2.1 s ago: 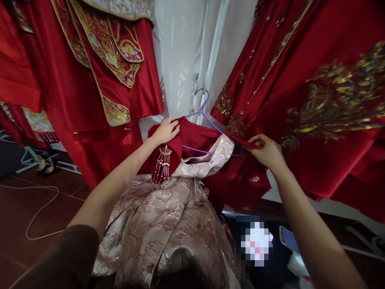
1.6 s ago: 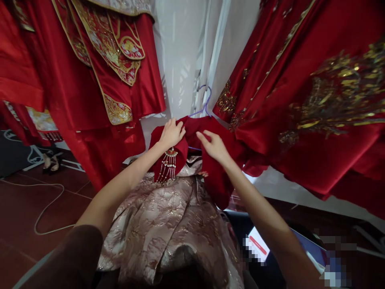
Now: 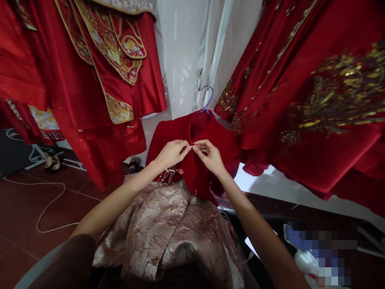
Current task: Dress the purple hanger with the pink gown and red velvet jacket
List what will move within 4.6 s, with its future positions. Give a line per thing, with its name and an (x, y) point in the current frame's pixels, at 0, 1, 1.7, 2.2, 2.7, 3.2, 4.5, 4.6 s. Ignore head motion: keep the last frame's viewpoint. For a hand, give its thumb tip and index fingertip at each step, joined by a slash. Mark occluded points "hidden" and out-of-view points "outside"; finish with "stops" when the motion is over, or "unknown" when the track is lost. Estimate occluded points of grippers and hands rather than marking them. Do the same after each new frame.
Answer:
red velvet jacket: (194, 154) (194, 155) (194, 155) (194, 156) (194, 144) (196, 148) (195, 151) (195, 151)
left hand: (190, 148)/(189, 150) (195, 148)/(193, 151) (192, 152)/(192, 153) (192, 152)/(192, 154) (196, 164)/(195, 154) (190, 155)/(196, 155) (181, 157)/(180, 151) (180, 156)/(180, 152)
right hand: (195, 148)/(195, 145) (197, 149)/(197, 145) (194, 150)/(197, 146) (194, 150)/(197, 146) (193, 153)/(200, 144) (201, 154)/(199, 154) (185, 168)/(189, 165) (185, 168)/(189, 165)

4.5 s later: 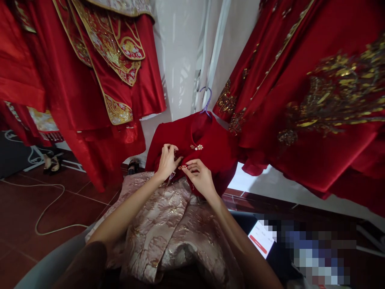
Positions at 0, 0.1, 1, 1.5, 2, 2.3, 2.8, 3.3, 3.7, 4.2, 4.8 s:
left hand: (180, 158)/(179, 152) (179, 157)/(179, 153) (176, 152)/(177, 154) (177, 155)/(178, 154) (177, 158)/(178, 156) (176, 158)/(177, 156) (178, 158)/(177, 157) (180, 166)/(178, 161) (180, 174)/(185, 169) (176, 172)/(178, 166) (166, 170)/(170, 166)
right hand: (184, 169)/(188, 166) (184, 169)/(188, 166) (181, 158)/(183, 155) (181, 155)/(184, 153) (180, 156)/(183, 153) (180, 157)/(183, 154) (180, 159)/(183, 159) (181, 172)/(184, 165) (188, 183)/(189, 175) (189, 185)/(191, 180) (189, 185)/(191, 180)

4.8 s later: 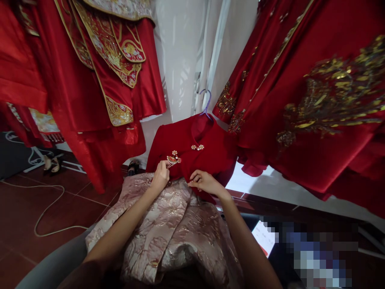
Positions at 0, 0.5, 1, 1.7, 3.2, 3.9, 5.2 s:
left hand: (166, 171)/(170, 166) (163, 172)/(169, 168) (169, 172)/(169, 169) (169, 176)/(170, 174) (173, 179)/(173, 176) (173, 182)/(175, 178) (169, 182)/(173, 179)
right hand: (189, 185)/(191, 181) (188, 185)/(191, 181) (188, 185)/(190, 181) (187, 184)/(182, 178) (177, 178)/(174, 173) (177, 179)/(174, 175) (179, 177)/(176, 173)

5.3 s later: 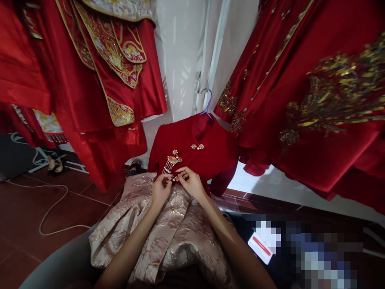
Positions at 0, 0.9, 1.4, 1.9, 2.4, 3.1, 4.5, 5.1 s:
left hand: (171, 181)/(173, 178) (175, 183)/(176, 180) (176, 182)/(175, 181) (177, 183)/(176, 181) (178, 182)/(178, 182) (181, 152)/(186, 153) (201, 145)/(199, 146) (204, 148)/(199, 149)
right hand: (181, 177)/(177, 172) (181, 177)/(177, 173) (180, 178)/(177, 174) (180, 179)/(177, 174) (179, 186)/(176, 176) (188, 179)/(190, 176) (192, 182)/(194, 179) (191, 182)/(193, 180)

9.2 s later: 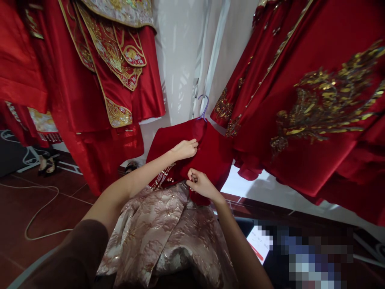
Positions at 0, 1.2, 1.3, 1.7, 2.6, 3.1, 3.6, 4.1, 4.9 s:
red velvet jacket: (191, 161) (192, 162) (192, 162) (193, 160) (194, 159) (191, 153) (192, 138) (194, 141) (184, 170)
pink brocade gown: (168, 225) (168, 225) (168, 225) (168, 225) (168, 225) (168, 225) (168, 225) (175, 210) (168, 213)
left hand: (196, 150)/(193, 152) (195, 151)/(193, 153) (194, 151)/(194, 153) (200, 149)/(198, 151) (198, 149)/(195, 151) (184, 160)/(181, 147) (169, 146)/(170, 133) (165, 131)/(167, 130) unknown
right hand: (189, 183)/(191, 181) (186, 179)/(191, 179) (185, 179)/(190, 179) (186, 179)/(191, 179) (190, 179)/(194, 179) (195, 151)/(193, 148) (204, 137)/(221, 136) (215, 138)/(223, 144) (236, 154)/(236, 159)

